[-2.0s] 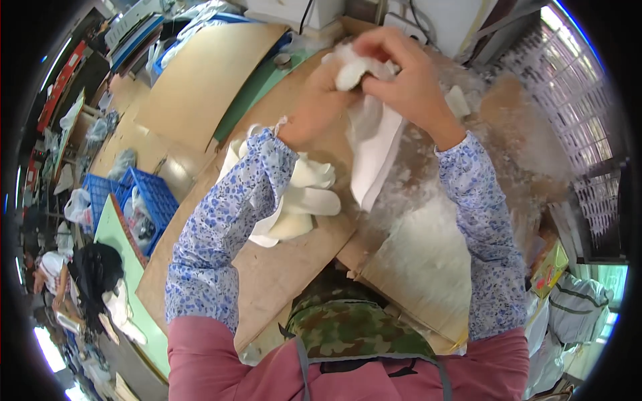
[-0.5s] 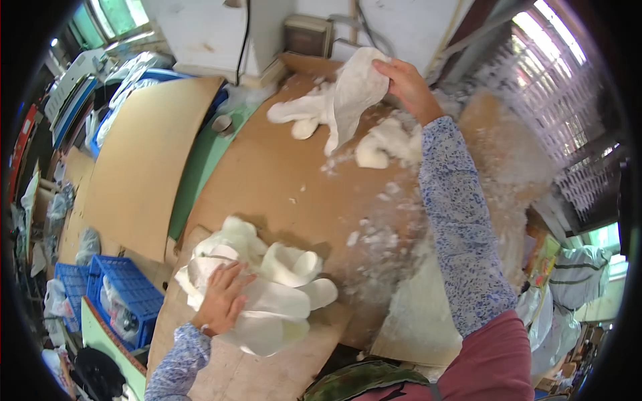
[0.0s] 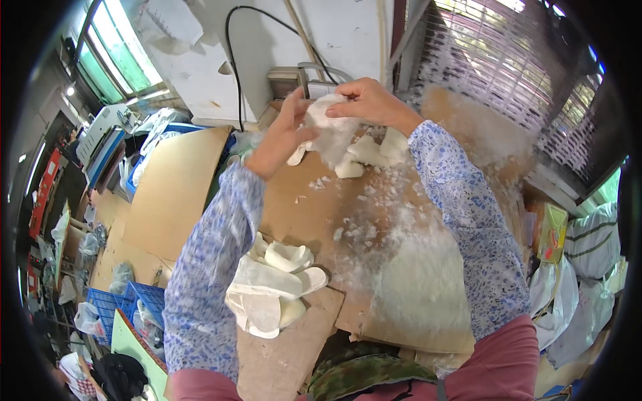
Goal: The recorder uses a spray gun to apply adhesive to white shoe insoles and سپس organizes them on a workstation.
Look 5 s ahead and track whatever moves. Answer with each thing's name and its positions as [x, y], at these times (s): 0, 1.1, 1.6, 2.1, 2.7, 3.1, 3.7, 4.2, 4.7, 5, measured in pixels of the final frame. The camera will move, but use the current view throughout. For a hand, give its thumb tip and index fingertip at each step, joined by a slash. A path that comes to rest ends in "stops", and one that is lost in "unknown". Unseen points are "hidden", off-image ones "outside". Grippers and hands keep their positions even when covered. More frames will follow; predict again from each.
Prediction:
white insole: [331, 128] [317, 145] [234, 239] [263, 276] hidden hidden hidden hidden hidden hidden
white insole: hidden hidden [296, 137] [305, 132] [290, 163] [292, 171] [303, 147] [380, 190] [392, 201] [310, 204]
white insole: [268, 139] [268, 139] [268, 139] [268, 139] [268, 139] [290, 140] [341, 107] [440, 172] [438, 201] [318, 200]
left hand: [316, 129]/[309, 93] [289, 112]/[294, 117] [190, 214]/[187, 202] [257, 288]/[262, 269] [290, 143]/[290, 136] [292, 170]/[290, 159] [309, 134]/[311, 124] [369, 142]/[376, 126] [390, 147]/[394, 133] [251, 164]/[255, 141]
right hand: [329, 113]/[342, 112] [365, 144]/[367, 133] [275, 262]/[273, 257] [321, 135]/[334, 126] [315, 174]/[311, 172] [323, 135]/[336, 129] [363, 92]/[364, 86] [402, 106]/[391, 84] [421, 125]/[419, 119] [446, 128]/[449, 133]

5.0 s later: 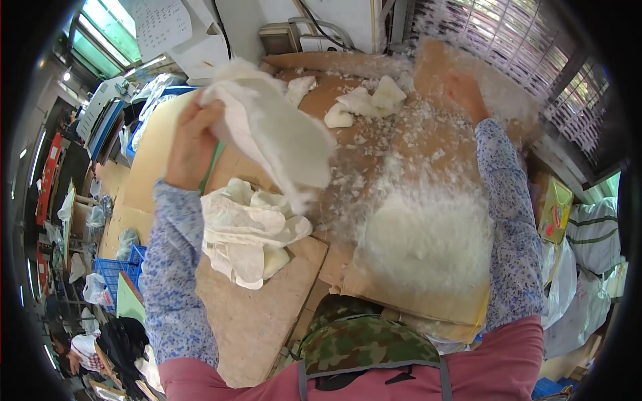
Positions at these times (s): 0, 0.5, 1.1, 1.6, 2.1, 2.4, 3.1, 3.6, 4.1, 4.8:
white insole: [266, 135] [211, 137] [258, 73] [303, 38] [270, 57] [313, 70] [292, 34] [215, 126] [196, 259] [236, 189]
white insole: [281, 135] [219, 145] [269, 75] [309, 43] [278, 51] [315, 70] [305, 26] [221, 116] [212, 263] hidden
white insole: [388, 94] [388, 94] [390, 60] [409, 66] [446, 47] hidden [351, 153] [352, 123] [215, 201] hidden
left hand: [217, 105]/[224, 84] [178, 119]/[175, 107] [241, 72]/[249, 63] [268, 31]/[285, 19] outside [274, 0]/[264, 1] outside [194, 94]/[205, 79] [178, 218]/[179, 215] [236, 239]/[239, 223]
right hand: [443, 79]/[448, 85] [349, 99]/[352, 93] [396, 52]/[395, 53] [416, 43]/[422, 46] [445, 7]/[451, 17] unknown

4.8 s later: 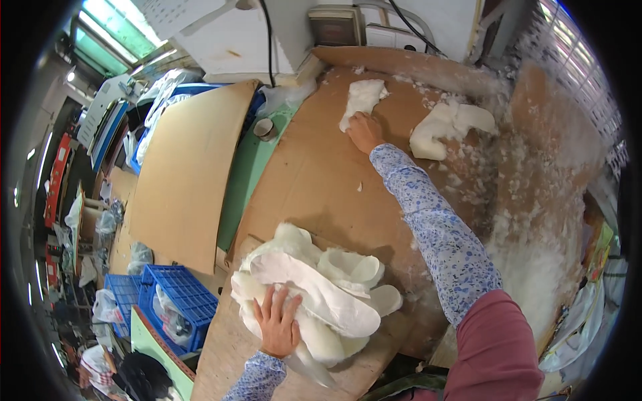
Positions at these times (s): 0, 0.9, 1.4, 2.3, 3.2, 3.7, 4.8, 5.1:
white insole: [362, 102] [595, 211] [574, 114] [468, 244] [598, 301] hidden [373, 343] [252, 285]
white insole: [448, 125] [448, 125] [448, 125] [445, 140] [586, 160] [610, 246] [388, 228] [247, 261]
white insole: hidden hidden hidden hidden [498, 131] [498, 131] [498, 131] [461, 119]
left hand: [293, 321]/[295, 299] [528, 220]/[524, 124] unknown
right hand: [346, 130]/[347, 123] [547, 126]/[537, 125] [451, 274]/[444, 263] [476, 91]/[455, 76] [598, 153]/[596, 143] unknown

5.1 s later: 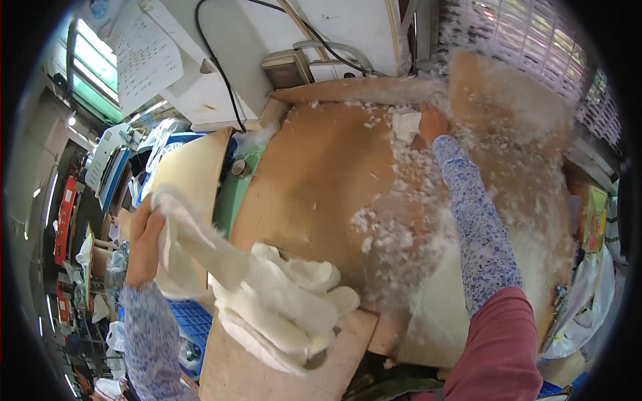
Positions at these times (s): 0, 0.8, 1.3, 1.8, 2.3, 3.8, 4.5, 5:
pile of white insoles: [286, 309] [286, 309] [286, 309] [286, 309] [286, 309] [286, 309] [267, 314] [273, 305]
white insole: [191, 246] [284, 201] [486, 276] [573, 148] [132, 228] [214, 319] hidden hidden
white insole: [206, 249] [291, 214] [555, 352] hidden [125, 278] [212, 347] hidden hidden
white insole: [406, 125] [479, 110] [580, 150] [594, 131] [139, 237] [218, 359] hidden hidden
left hand: [161, 212]/[162, 193] [248, 160]/[263, 132] [576, 136]/[536, 88] unknown
right hand: [424, 119]/[421, 108] [473, 59]/[465, 60] [566, 94]/[539, 29] [555, 174]/[547, 108] [399, 238]/[396, 227] [230, 327]/[178, 266] [268, 288]/[273, 246] [269, 265]/[272, 251]

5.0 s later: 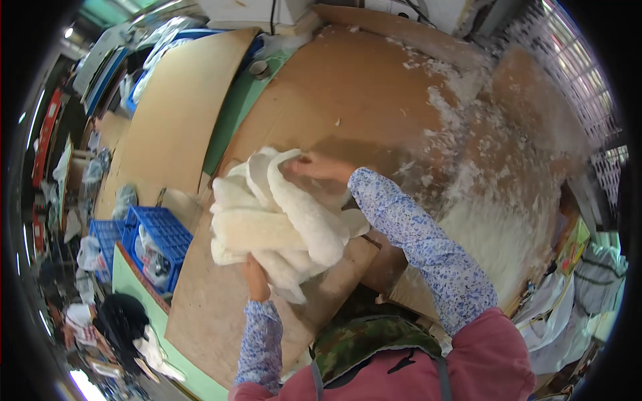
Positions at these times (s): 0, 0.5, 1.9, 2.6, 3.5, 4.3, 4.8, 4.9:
pile of white insoles: [281, 221] [280, 236] hidden [285, 230] [287, 216] [351, 123] stops
white insole: hidden [372, 175] [372, 175] [369, 172] [305, 182] hidden hidden hidden
left hand: [250, 250]/[258, 242] [261, 257]/[262, 250] unknown
right hand: [289, 174]/[288, 162] [439, 96]/[441, 91] [462, 87]/[462, 83] [368, 160]/[380, 149] [291, 185]/[285, 173] [376, 75]/[378, 59] [361, 114]/[354, 96] [366, 119]/[353, 100]

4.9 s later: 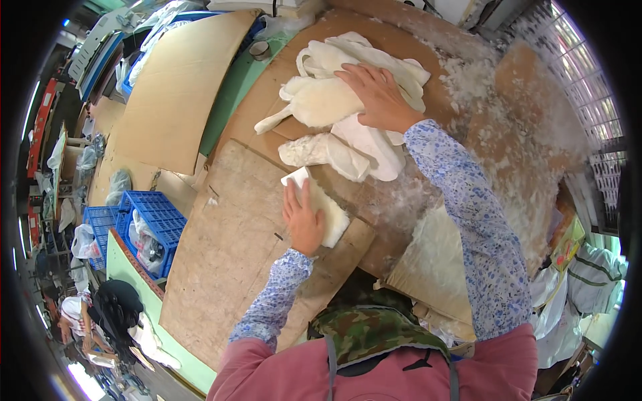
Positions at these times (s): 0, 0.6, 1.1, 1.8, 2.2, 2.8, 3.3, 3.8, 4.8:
spray gun: hidden hidden hidden [530, 289] [519, 286] [521, 314] [475, 315] [474, 324] [482, 325]
white insole: hidden [425, 130] [483, 239] [475, 245] [472, 242] [471, 248] stops
white insole: [323, 209] [332, 171] stops
left hand: [315, 213]/[306, 181] [318, 131]/[317, 115] [452, 244]/[459, 218] [428, 236]/[429, 214] [418, 232]/[416, 217] [426, 245]/[424, 231] [436, 236]/[446, 226] [428, 250]/[440, 243] [432, 262]/[442, 255]
right hand: [358, 103]/[345, 83] [430, 127]/[433, 126] [522, 249]/[516, 231] [518, 283]/[515, 278] [506, 300]/[512, 304] [501, 334]/[506, 317] [464, 338]/[471, 321] [459, 351]/[468, 329] [465, 347]/[478, 328]

